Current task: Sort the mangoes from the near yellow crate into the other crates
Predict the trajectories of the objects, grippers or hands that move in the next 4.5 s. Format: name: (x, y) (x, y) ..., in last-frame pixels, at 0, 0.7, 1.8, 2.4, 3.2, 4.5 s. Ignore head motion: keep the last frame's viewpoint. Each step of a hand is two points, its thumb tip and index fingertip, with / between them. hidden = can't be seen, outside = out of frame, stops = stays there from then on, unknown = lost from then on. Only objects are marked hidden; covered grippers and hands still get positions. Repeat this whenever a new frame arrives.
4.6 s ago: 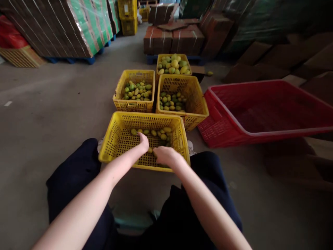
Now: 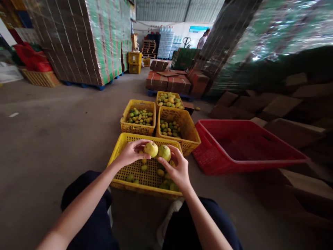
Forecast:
yellow mango with dark spots: (151, 149) (149, 137) (146, 135) stops
yellow-green mango: (164, 153) (162, 140) (157, 141) stops
left hand: (148, 159)/(149, 143) (146, 135)/(147, 134) (142, 130)/(144, 132) (145, 131)/(143, 136) (148, 135)/(147, 135) (145, 133)/(144, 133)
right hand: (158, 157)/(163, 148) (164, 139)/(162, 135) (161, 141)/(160, 139) (159, 141)/(157, 140) (155, 144)/(155, 140) (158, 142)/(157, 141)

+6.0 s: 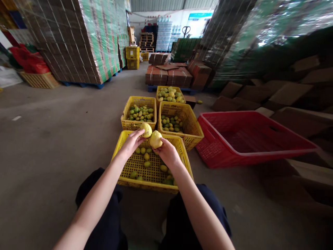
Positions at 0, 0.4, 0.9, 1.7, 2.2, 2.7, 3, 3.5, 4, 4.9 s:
yellow mango with dark spots: (146, 130) (145, 130) (149, 136) (148, 135) (147, 136) (148, 134) (146, 137) (143, 135) (144, 134) (143, 138)
yellow-green mango: (156, 140) (163, 136) (162, 136) (163, 137) (159, 141) (159, 138) (162, 137) (160, 138) (157, 137) (160, 143)
left hand: (145, 130)/(146, 129) (150, 137)/(145, 123) (155, 142)/(150, 127) (155, 142)/(149, 128) (145, 128)/(151, 130) (145, 127)/(148, 129) (141, 130)/(146, 131) (144, 133)/(149, 127) (141, 132)/(149, 129) (139, 131)/(141, 126)
right hand: (159, 137)/(156, 139) (159, 140)/(164, 129) (158, 140)/(163, 131) (156, 142)/(164, 131) (162, 135)/(158, 133) (167, 129)/(159, 132) (169, 131)/(161, 131) (167, 131)/(156, 129) (160, 131)/(151, 131) (165, 131)/(159, 130)

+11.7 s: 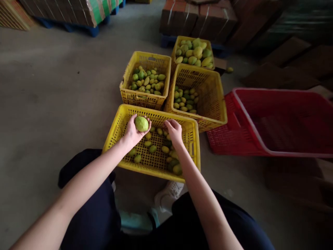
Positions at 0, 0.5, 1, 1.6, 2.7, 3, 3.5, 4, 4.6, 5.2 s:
green mango: (142, 124) (144, 123) (139, 123) (146, 128) (152, 123) (152, 119) (152, 117) (146, 121) (148, 117) (151, 118)
plump yellow mango: hidden hidden (149, 132) (164, 136) (175, 129) (174, 131) (172, 123) (166, 127) (165, 125) (169, 127)
left hand: (137, 115)/(144, 115) (140, 113)/(145, 117) (138, 117)/(139, 118) (148, 125)/(148, 122) (152, 125)/(144, 118) (148, 114)/(150, 114) (146, 110)/(149, 108) (157, 124)/(150, 116) (147, 114)/(147, 113) (152, 114)/(153, 116)

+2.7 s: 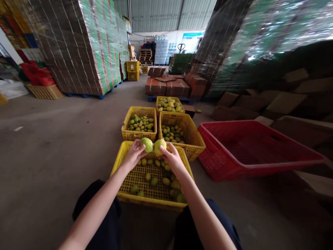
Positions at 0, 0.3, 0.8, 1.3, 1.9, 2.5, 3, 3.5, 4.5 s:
green mango: (147, 145) (147, 144) (146, 143) (143, 146) (144, 143) (146, 144) (145, 146) (144, 157) (139, 161)
plump yellow mango: (160, 147) (159, 148) (157, 144) (156, 148) (155, 147) (157, 148) (156, 149) (154, 148) (146, 146)
left hand: (147, 145)/(142, 144) (144, 141)/(145, 142) (142, 139)/(144, 138) (150, 146)/(145, 144) (144, 141)/(143, 142) (146, 141)/(147, 143) (143, 141)/(146, 143) (143, 149)/(145, 149) (143, 145)/(146, 142)
right hand: (159, 146)/(161, 146) (162, 146)/(161, 146) (163, 145)/(160, 142) (154, 149)/(153, 146) (158, 148)/(159, 145) (158, 148)/(157, 145) (157, 147)/(155, 147) (150, 149)/(155, 139) (139, 166)/(134, 157)

